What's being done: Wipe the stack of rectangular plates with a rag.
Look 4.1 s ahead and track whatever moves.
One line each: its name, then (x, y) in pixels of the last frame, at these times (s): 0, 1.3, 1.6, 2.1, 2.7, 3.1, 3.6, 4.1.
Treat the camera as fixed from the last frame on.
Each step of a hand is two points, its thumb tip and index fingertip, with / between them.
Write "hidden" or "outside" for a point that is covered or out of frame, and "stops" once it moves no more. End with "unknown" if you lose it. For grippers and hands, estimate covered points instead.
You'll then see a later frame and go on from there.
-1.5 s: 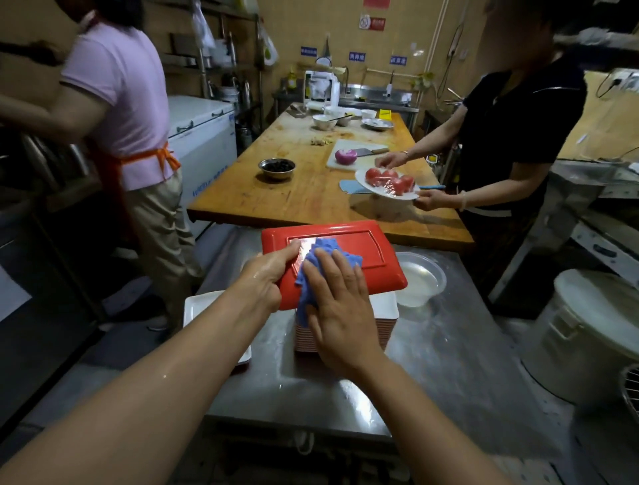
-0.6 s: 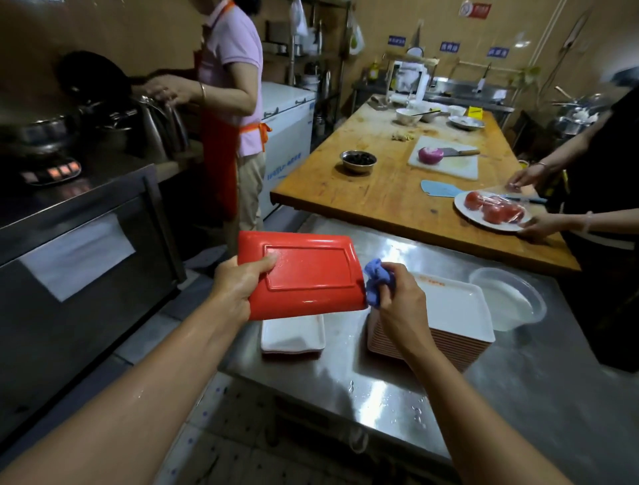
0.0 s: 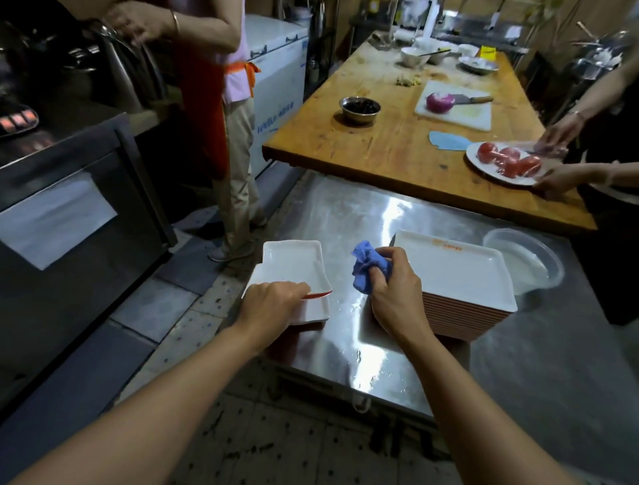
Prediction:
blue rag: (368, 266) (424, 258) (406, 266) (418, 244) (486, 284) (418, 279) (473, 291) (528, 293)
red and white rectangular plate: (452, 270) (452, 270) (452, 270) (452, 270) (452, 270) (452, 270) (452, 270) (438, 269)
left hand: (296, 291)/(303, 291) (375, 270)/(371, 252) (388, 260)/(387, 245) (385, 271)/(388, 250) (385, 270)/(390, 252) (389, 269)/(394, 254) (385, 265)/(392, 251) (446, 280)/(440, 260)
right hand: (377, 264)/(373, 257) (428, 260)/(429, 255) (407, 272)/(405, 271) (426, 244)/(423, 242) (493, 290)/(485, 282) (419, 292)/(412, 278) (487, 307)/(473, 292) (537, 299)/(534, 297)

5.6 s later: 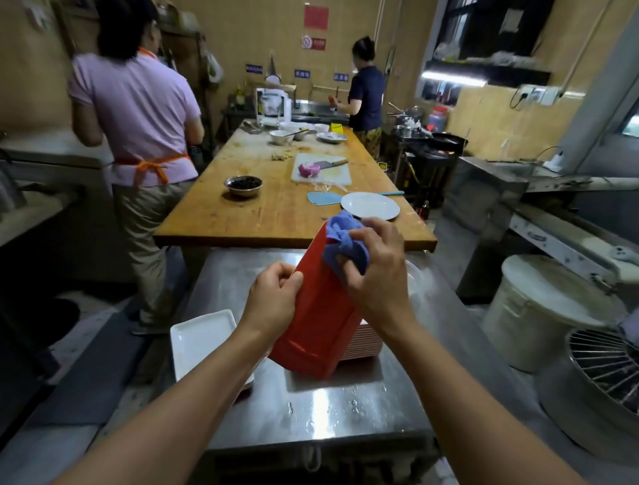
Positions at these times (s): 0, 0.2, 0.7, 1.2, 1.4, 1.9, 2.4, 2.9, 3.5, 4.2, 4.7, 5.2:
blue rag: (344, 243) (327, 229) (383, 242) (390, 281) (394, 286) (409, 285) (374, 258) (390, 255) (327, 291) (288, 306) (275, 314) (276, 323)
red and white rectangular plate: (321, 303) (331, 306) (350, 293) (353, 257) (355, 263) (358, 280) (353, 292) (343, 286) (333, 285) (234, 319) (207, 330) (212, 363)
left hand: (298, 272)/(303, 278) (296, 268)/(305, 274) (309, 267)/(321, 268) (311, 249)/(322, 248) (318, 261)/(329, 258) (366, 235)/(348, 203) (346, 264)/(341, 241) (319, 267)/(314, 256) (307, 270)/(313, 282) (211, 313)/(201, 307) (208, 336)/(203, 323) (219, 387)/(223, 386)
right hand: (343, 256)/(345, 236) (330, 247)/(330, 227) (376, 250)/(381, 240) (377, 284)/(399, 269) (383, 288)/(402, 267) (405, 303)/(402, 273) (367, 272)/(374, 249) (391, 273)/(387, 246) (326, 325)/(322, 283) (298, 327)/(281, 292) (288, 322)/(273, 310) (289, 331)/(276, 315)

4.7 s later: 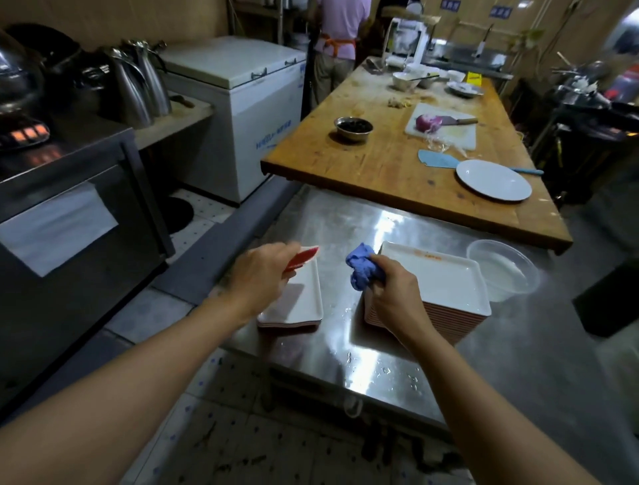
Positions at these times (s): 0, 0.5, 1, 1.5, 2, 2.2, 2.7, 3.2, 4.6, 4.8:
blue rag: (363, 266) (361, 276) (367, 284) (390, 272) (390, 273) (390, 258) (420, 258) (462, 291) (489, 301) (503, 306)
red and white rectangular plate: (295, 260) (291, 292) (289, 286) (287, 281) stops
left hand: (296, 266)/(294, 253) (293, 314)/(296, 315) (311, 328)/(300, 306) (335, 289)/(321, 283) (374, 266)/(375, 247) (378, 269)/(377, 249) (373, 278)/(377, 261) (371, 278)/(376, 261) (401, 277)/(393, 257) (439, 299)/(434, 288)
right hand: (375, 279)/(362, 262) (372, 288)/(363, 267) (375, 296)/(367, 277) (402, 284)/(396, 264) (396, 282)/(388, 276) (386, 271)/(387, 257) (425, 263)/(426, 255) (474, 295)/(463, 291) (511, 316)/(502, 307) (520, 314)/(514, 309)

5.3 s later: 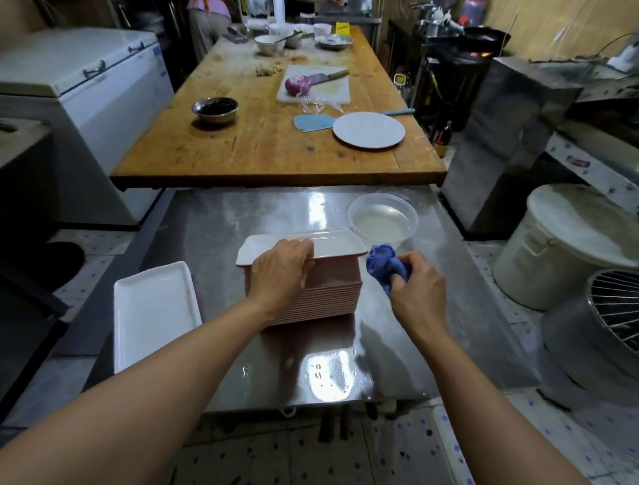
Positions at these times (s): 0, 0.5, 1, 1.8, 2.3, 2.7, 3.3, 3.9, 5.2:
blue rag: (385, 266) (340, 211) (214, 183) (293, 335) (327, 255) (258, 146) (224, 224) (209, 202) (336, 262)
red and white rectangular plate: (303, 247) (268, 240) (213, 281) (250, 192) (224, 278) (228, 294) (237, 284) (248, 300) (273, 237)
left hand: (309, 257)/(305, 256) (234, 215)/(239, 222) (173, 233)/(178, 243) (159, 172)/(171, 179) (165, 249)/(175, 257) (177, 263)/(186, 274) (181, 255)/(186, 264) (188, 251)/(200, 259) (229, 207)/(203, 197)
right hand: (397, 272)/(394, 266) (351, 223)/(348, 210) (227, 210)/(221, 152) (326, 231)/(307, 247) (351, 186)/(320, 190) (305, 103)/(270, 78) (249, 266)/(231, 204) (203, 217)/(203, 173) (316, 246)/(321, 236)

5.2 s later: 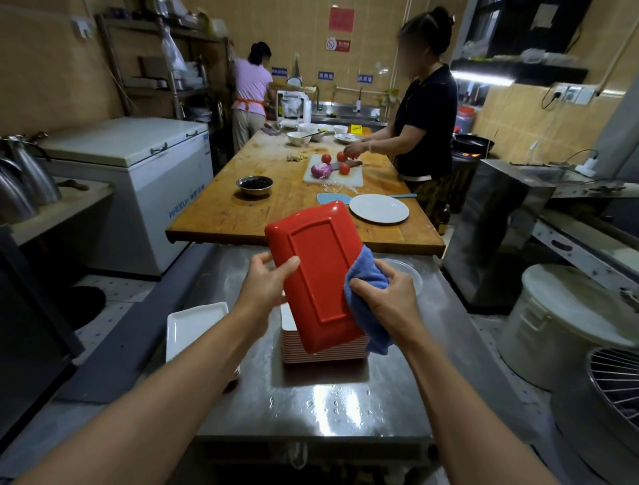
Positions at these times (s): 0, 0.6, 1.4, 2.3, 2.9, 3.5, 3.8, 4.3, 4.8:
blue rag: (365, 295) (367, 269) (359, 280) (304, 276) (289, 311) (264, 322) (271, 319) (286, 317) (310, 291)
red and white rectangular plate: (321, 276) (324, 286) (304, 279) (264, 287) (192, 294) (192, 352) (197, 355) (201, 344) (199, 343)
left hand: (298, 253)/(276, 246) (312, 260)/(310, 238) (283, 270)/(276, 263) (247, 278)/(239, 280) (173, 290)/(156, 278) (185, 382)/(195, 373) (198, 401)/(201, 388) (223, 385)/(214, 362) (260, 323)/(253, 308)
right hand: (352, 283)/(356, 277) (350, 267)/(351, 234) (356, 276)/(362, 264) (308, 303)/(300, 273) (293, 294)/(289, 292) (268, 322)/(265, 310) (277, 314)/(274, 306) (292, 316)/(293, 306) (316, 294)/(317, 283)

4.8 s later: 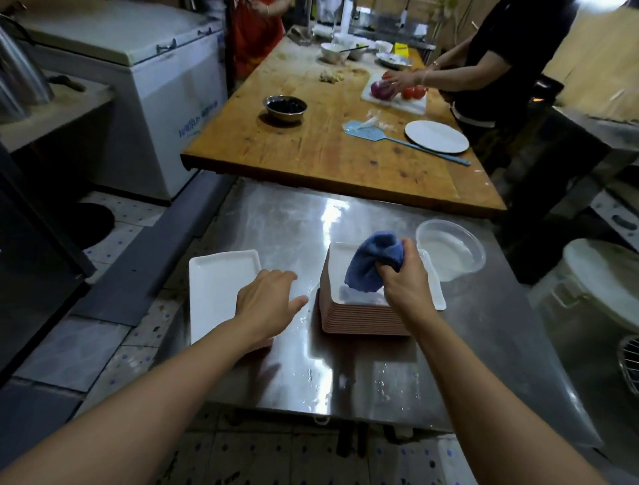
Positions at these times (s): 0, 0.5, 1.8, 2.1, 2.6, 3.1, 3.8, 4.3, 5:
blue rag: (372, 261) (349, 277) (412, 293) (351, 289) (421, 291) (421, 287) (470, 301) (491, 286) (401, 216)
red and white rectangular plate: (385, 276) (385, 276) (385, 276) (385, 276) (385, 276) (385, 276) (393, 277) (419, 257) (365, 301)
left hand: (306, 291)/(295, 269) (311, 272)/(315, 256) (325, 280)/(327, 266) (327, 279)/(326, 266) (324, 280)/(326, 265) (325, 279)/(326, 263) (392, 299)/(389, 299) (414, 245)/(403, 244) (337, 252)/(342, 267)
right hand: (381, 266)/(383, 251) (345, 292)/(341, 287) (417, 304)/(404, 303) (350, 308)/(339, 295) (422, 303)/(421, 306) (424, 299)/(413, 299) (487, 308)/(477, 282) (500, 297)/(500, 281) (400, 234)/(407, 197)

